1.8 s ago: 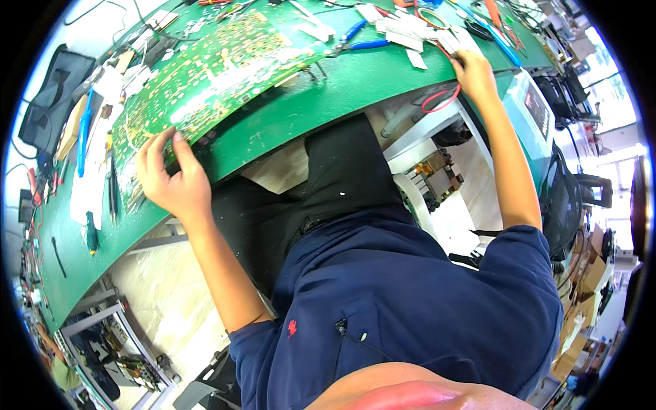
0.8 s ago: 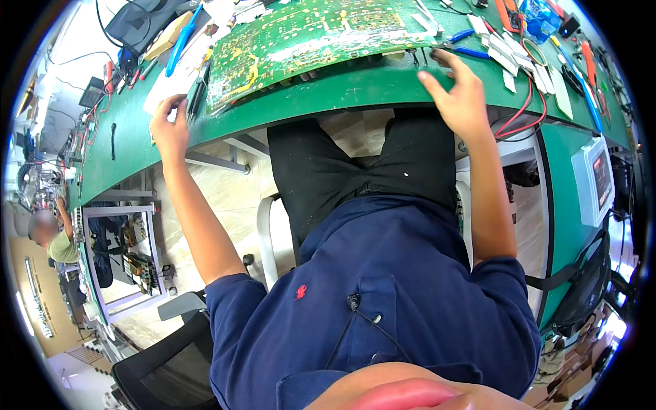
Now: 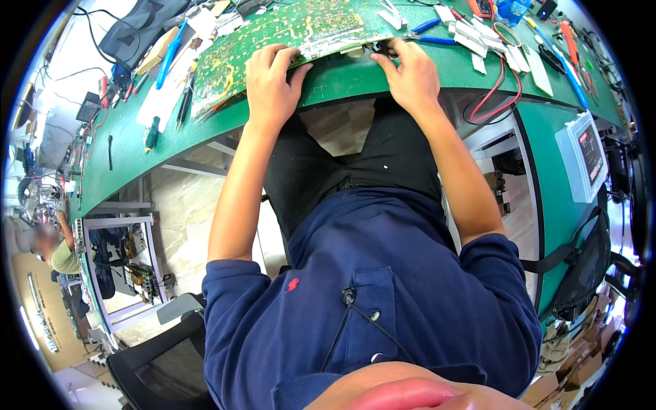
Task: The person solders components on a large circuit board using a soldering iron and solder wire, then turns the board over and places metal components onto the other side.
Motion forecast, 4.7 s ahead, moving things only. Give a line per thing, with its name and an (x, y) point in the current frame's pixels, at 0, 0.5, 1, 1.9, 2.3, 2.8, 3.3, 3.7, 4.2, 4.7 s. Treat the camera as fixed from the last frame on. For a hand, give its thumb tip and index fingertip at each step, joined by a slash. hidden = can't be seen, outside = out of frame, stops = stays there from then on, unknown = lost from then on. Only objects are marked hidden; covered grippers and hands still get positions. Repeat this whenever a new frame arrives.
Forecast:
large green circuit board: (292, 39) (281, 38) (267, 29) outside outside outside outside outside outside outside
left hand: (309, 65)/(299, 53) (294, 61)/(286, 53) (271, 27)/(265, 21) outside outside outside outside outside outside outside
right hand: (374, 54)/(386, 48) (369, 57)/(381, 45) (356, 37)/(374, 37) outside outside outside outside outside outside (501, 32)/(502, 28)

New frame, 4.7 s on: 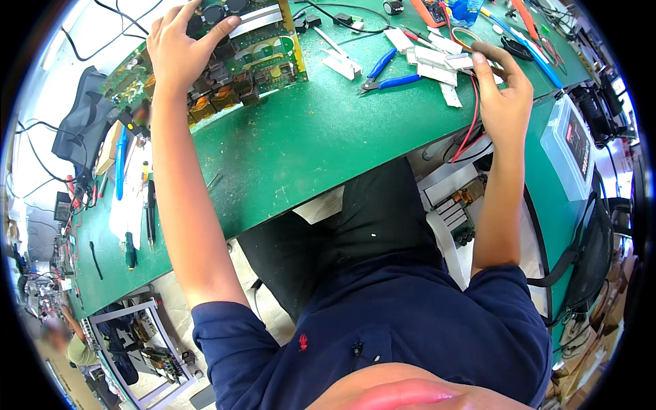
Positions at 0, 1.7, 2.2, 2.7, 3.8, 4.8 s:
small aluminium heat sink: hidden hidden hidden (454, 55) (445, 37) (428, 45)
left hand: (231, 20)/outside (232, 30)/(200, 4) (235, 27)/outside (239, 26)/outside (231, 30)/(193, 5) (229, 31)/(190, 7)

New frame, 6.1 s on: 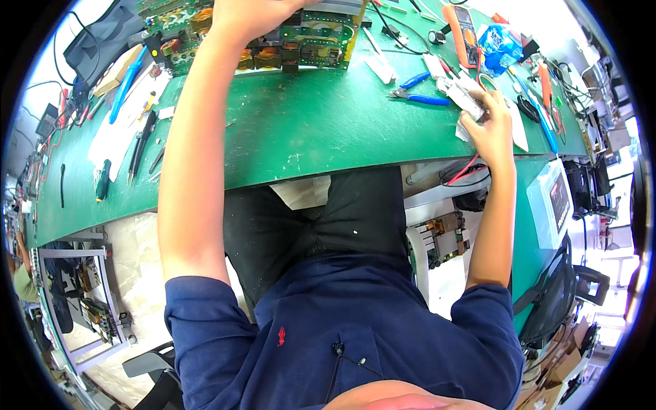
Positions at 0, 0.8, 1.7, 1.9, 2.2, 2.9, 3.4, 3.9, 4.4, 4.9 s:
long aluminium heat sink: (463, 100) (397, 74) (346, 38) (337, 34) (329, 30) (329, 28) (331, 29) (331, 30) (333, 30) (337, 29)
right hand: (466, 111)/(470, 95) (400, 76)/(400, 47) (351, 44)/(357, 33) (342, 40)/(352, 32) (336, 36)/(348, 30) stops

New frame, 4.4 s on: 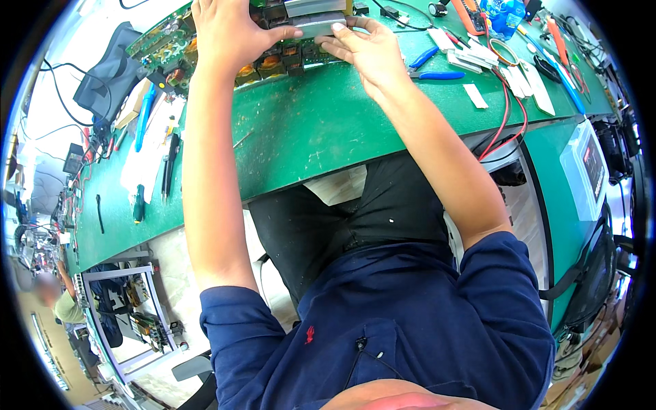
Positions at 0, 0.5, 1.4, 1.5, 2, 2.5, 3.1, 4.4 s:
large green circuit board: (248, 34) (246, 30) (247, 31) (246, 33) (245, 38) (243, 38) (246, 41) (268, 81)
aluminium heat sink with pins: hidden hidden (388, 52) (388, 52) (364, 68) (344, 92) stops
left hand: (285, 28)/outside (283, 30)/outside (286, 29)/outside (287, 26)/outside (289, 27)/outside (289, 29)/outside (288, 39)/outside (298, 84)/(262, 64)
right hand: (334, 25)/(340, 20) (332, 25)/(341, 19) (406, 20)/(413, 8) (413, 27)/(417, 15) (369, 80)/(379, 71) (355, 52)/(373, 45) (343, 42)/(352, 19) (390, 48)/(354, 43)

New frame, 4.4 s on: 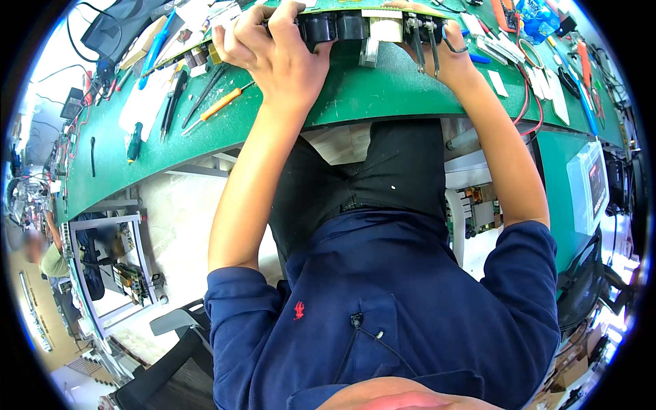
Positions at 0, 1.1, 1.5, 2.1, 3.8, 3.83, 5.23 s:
large green circuit board: (297, 23) (301, 16) outside outside outside outside outside
long aluminium heat sink: hidden hidden (366, 1) outside outside outside (355, 9)
left hand: (326, 33)/(299, 2) (319, 30)/outside outside outside outside outside (338, 8)/outside
right hand: (426, 17)/(391, 6) (390, 30)/(389, 9) (382, 7)/outside (377, 1)/outside outside outside (380, 21)/outside

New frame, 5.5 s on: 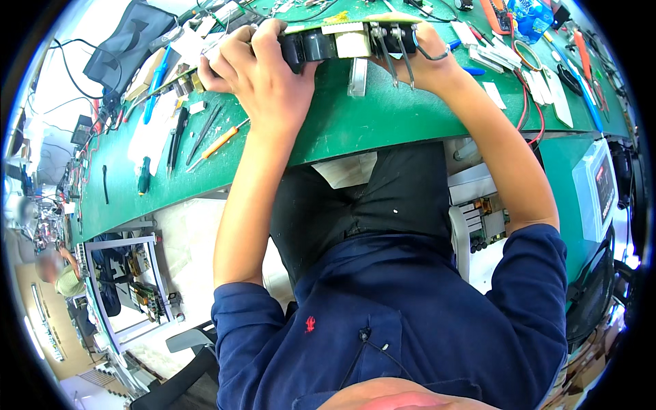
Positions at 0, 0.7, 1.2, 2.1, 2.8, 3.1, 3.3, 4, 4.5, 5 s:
large green circuit board: (277, 39) (276, 72) (277, 80) (281, 85) (273, 91) (276, 87) stops
left hand: (312, 53)/(283, 22) (300, 85)/(281, 68) (307, 104)/(294, 85) (323, 118)/(299, 98) (318, 138)/(279, 119) (233, 165)/(198, 163) (204, 172)/(182, 170) (199, 55)/(196, 59) (188, 52)/(195, 66) (162, 56)/(171, 60)
right hand: (366, 55)/(358, 30) (375, 62)/(368, 41) (377, 66)/(357, 45) (384, 64)/(369, 26) (377, 73)/(369, 28) (377, 75)/(365, 33) (384, 77)/(367, 29) (387, 86)/(370, 21) (383, 81)/(370, 18) (381, 80)/(367, 23)

